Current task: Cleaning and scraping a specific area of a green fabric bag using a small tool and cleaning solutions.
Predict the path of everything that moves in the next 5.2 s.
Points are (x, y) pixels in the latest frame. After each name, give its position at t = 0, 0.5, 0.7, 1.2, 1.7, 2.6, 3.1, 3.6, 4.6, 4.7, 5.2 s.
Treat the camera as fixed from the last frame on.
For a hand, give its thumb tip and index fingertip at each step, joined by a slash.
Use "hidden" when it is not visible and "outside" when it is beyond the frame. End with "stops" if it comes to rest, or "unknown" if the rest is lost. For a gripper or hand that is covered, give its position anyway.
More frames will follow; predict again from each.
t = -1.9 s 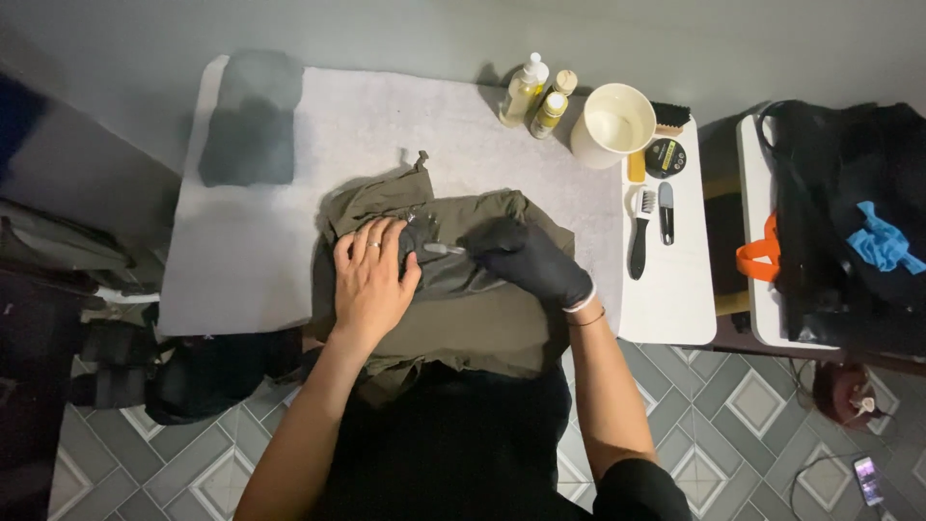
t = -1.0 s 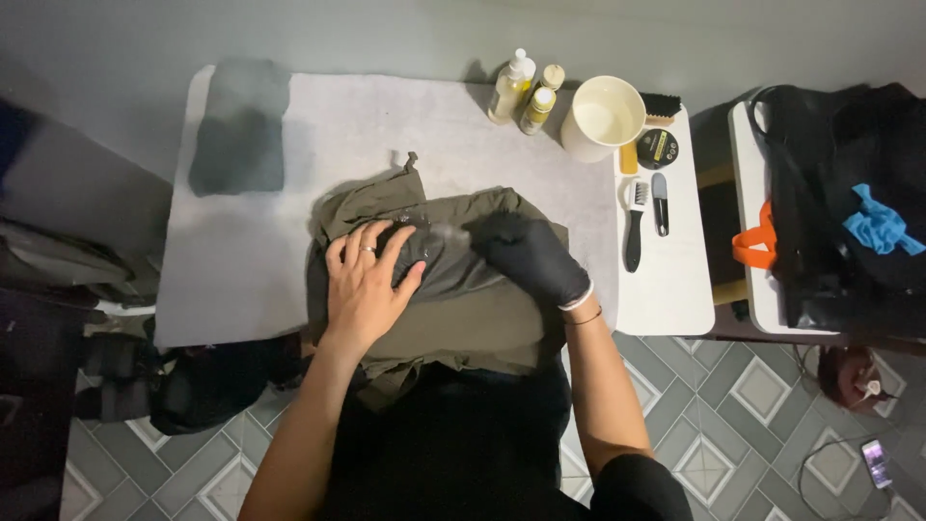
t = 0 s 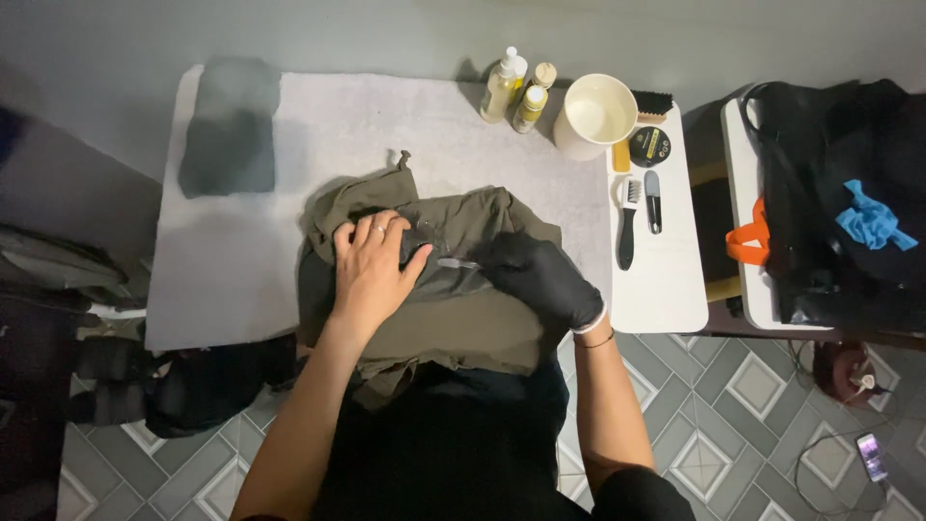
small clear toothbrush: (473, 265) (473, 244) (479, 239) (467, 244) (470, 243) (440, 229) (602, 127) (612, 131) (453, 230) (434, 231) (414, 237)
left hand: (427, 247)/(404, 231) (419, 245)/(402, 220) (410, 244)/(399, 218) stops
right hand: (481, 273)/(470, 259) (477, 256)/(471, 241) (481, 258)/(480, 240) (476, 256)/(468, 239) (479, 261)/(478, 244) (438, 243)/(440, 231) (612, 143)/(610, 133) (619, 143)/(612, 139) (456, 253)/(459, 235) (440, 258)/(441, 237) (408, 254)/(407, 246)

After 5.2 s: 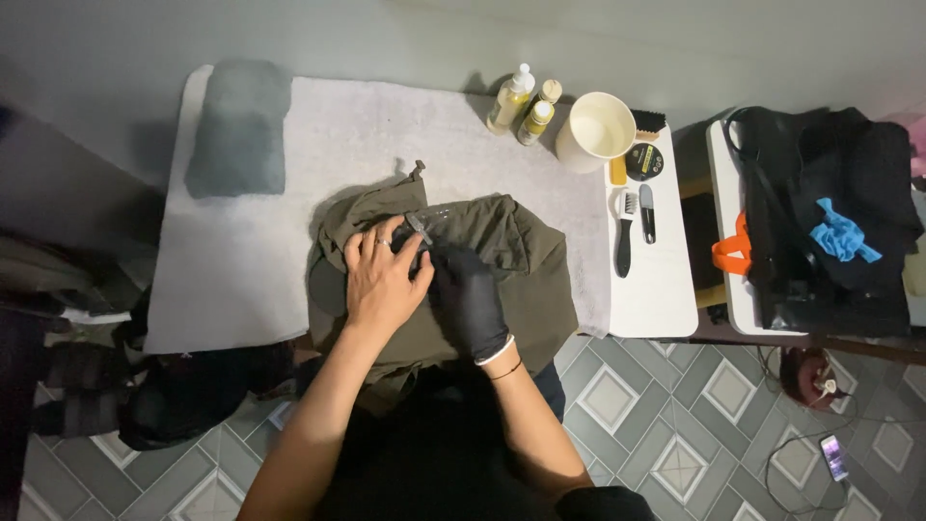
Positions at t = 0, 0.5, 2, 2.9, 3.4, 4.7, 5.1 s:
small clear toothbrush: (428, 240) (465, 229) (481, 231) (499, 230) (506, 238) (524, 202) (505, 208)
left hand: (424, 252)/(418, 239) (423, 255)/(411, 246) (443, 262)/(417, 237) (469, 275)/(446, 221) (470, 273)/(443, 220) (447, 243)/(457, 210) (476, 269)/(450, 213)
right hand: (422, 257)/(421, 249) (468, 248)/(466, 242) (483, 248)/(486, 236) (507, 240)/(501, 228) (519, 260)/(517, 240) (514, 221)/(519, 225) (508, 231)/(501, 231)

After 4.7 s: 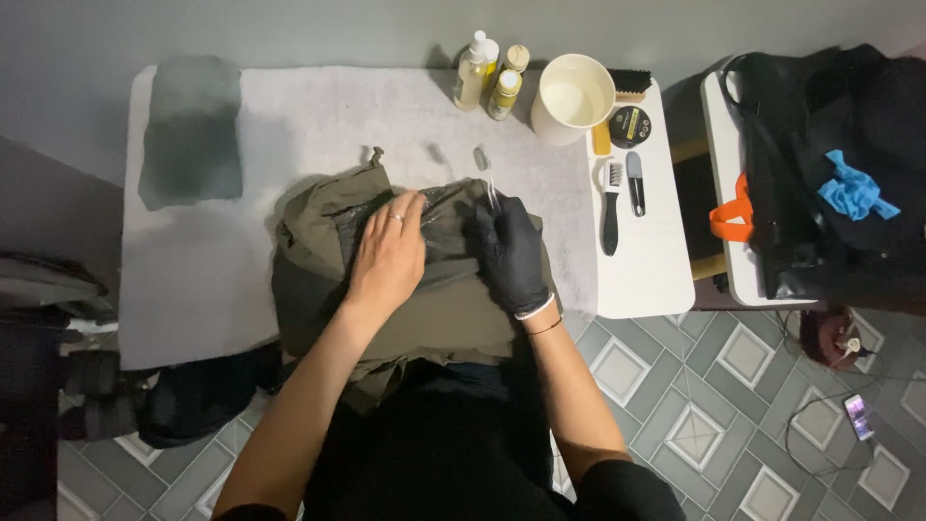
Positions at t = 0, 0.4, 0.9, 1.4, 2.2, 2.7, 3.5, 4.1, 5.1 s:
small clear toothbrush: (489, 185) (470, 192) (474, 186) (460, 237) (456, 247) (469, 245) (467, 224) (468, 218) (506, 191)
left hand: (414, 234)/(421, 198) (446, 259)/(414, 201) (450, 245)/(429, 220) (450, 260)/(421, 196) (446, 261)/(420, 188) (449, 260)/(430, 201) (451, 260)/(429, 200) (453, 264)/(428, 200) (446, 243)/(425, 200)
right hand: (478, 207)/(487, 209) (475, 217)/(470, 217) (475, 206)/(471, 174) (460, 248)/(453, 223) (463, 266)/(464, 245) (475, 237)/(477, 224) (482, 263)/(489, 240) (461, 256)/(470, 234) (484, 221)/(508, 202)

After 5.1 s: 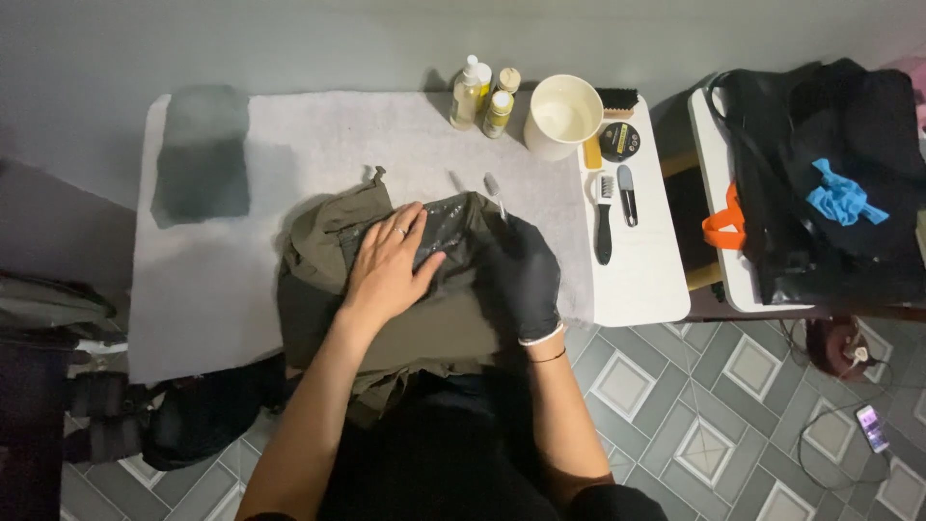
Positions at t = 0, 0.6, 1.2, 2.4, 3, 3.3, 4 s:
small clear toothbrush: (501, 205) (506, 225) (513, 222) (509, 228) (465, 241) (477, 220) (467, 229)
left hand: (443, 257)/(423, 215) (454, 219)/(449, 208) (457, 191)/(454, 208) (453, 203)/(443, 222) (442, 203)/(452, 210) (437, 195)/(451, 198) (443, 212)/(458, 192)
right hand: (479, 234)/(503, 216) (496, 250)/(510, 229) (500, 244)/(519, 212) (525, 255)/(520, 229) (479, 260)/(479, 247) (491, 247)/(487, 224) (475, 246)/(475, 228)

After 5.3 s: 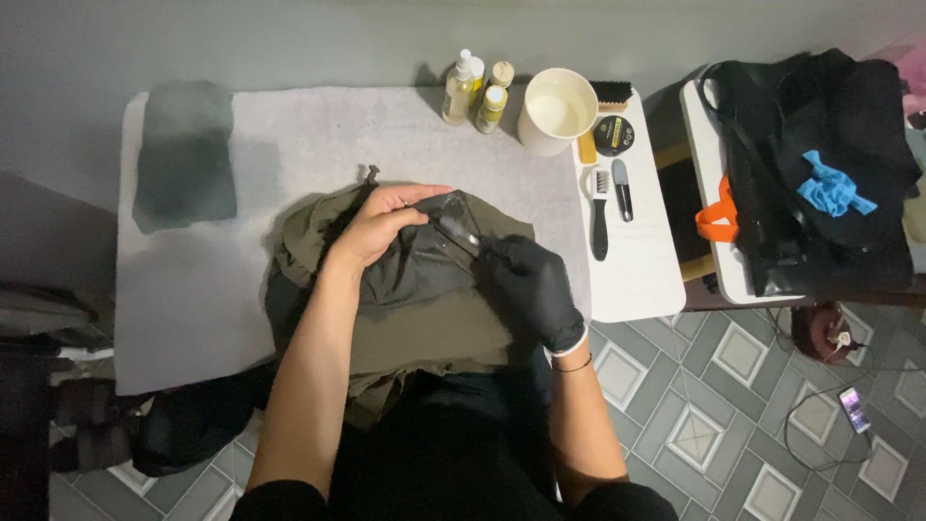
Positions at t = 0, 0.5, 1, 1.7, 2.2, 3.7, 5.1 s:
small clear toothbrush: (470, 237) (480, 233) (477, 242) (468, 281) (474, 284) (487, 279) (485, 281)
left hand: (425, 215)/(444, 189) (449, 198)/(453, 210) (453, 190)/(455, 195) (456, 280)/(445, 221) (454, 279)/(445, 223) stops
right hand: (483, 259)/(480, 242) (488, 257)/(491, 242) (488, 264)/(488, 250) (464, 300)/(468, 285) (476, 305)/(478, 289) (511, 308)/(494, 277) (501, 308)/(492, 292)

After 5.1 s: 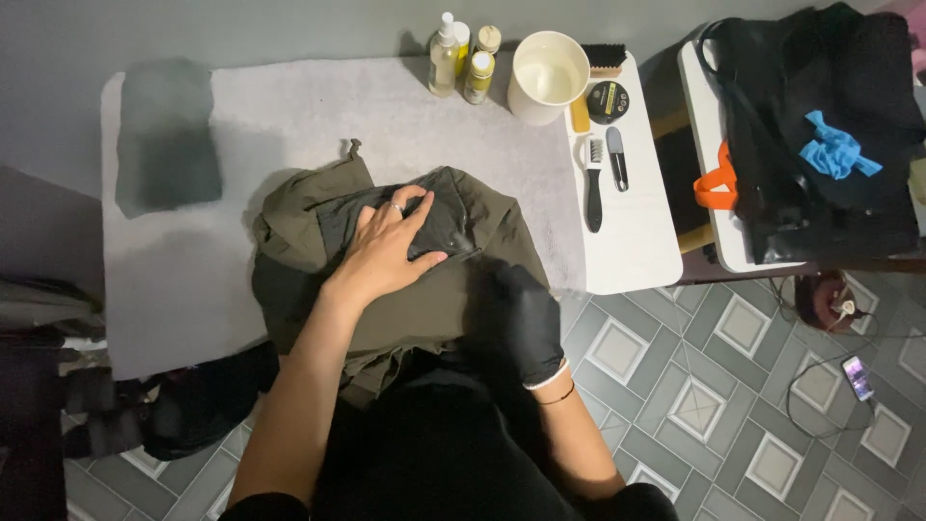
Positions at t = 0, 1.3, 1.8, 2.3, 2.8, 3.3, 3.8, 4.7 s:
small clear toothbrush: (477, 256) (490, 247) (484, 231) (488, 203) (479, 215) (499, 141) (498, 227) (470, 261)
left hand: (439, 258)/(430, 199) (393, 258)/(354, 215) (394, 260)/(355, 216) (391, 255)/(355, 214) (372, 282)/(366, 265) (319, 188)/(320, 190) (360, 301)/(356, 294) (381, 265)/(335, 226)
right hand: (494, 284)/(484, 268) (508, 276)/(502, 255) (509, 249)/(505, 237) (496, 227)/(501, 217) (485, 239)/(489, 229) (506, 178)/(504, 177) (491, 235)/(507, 238) (479, 275)/(482, 261)

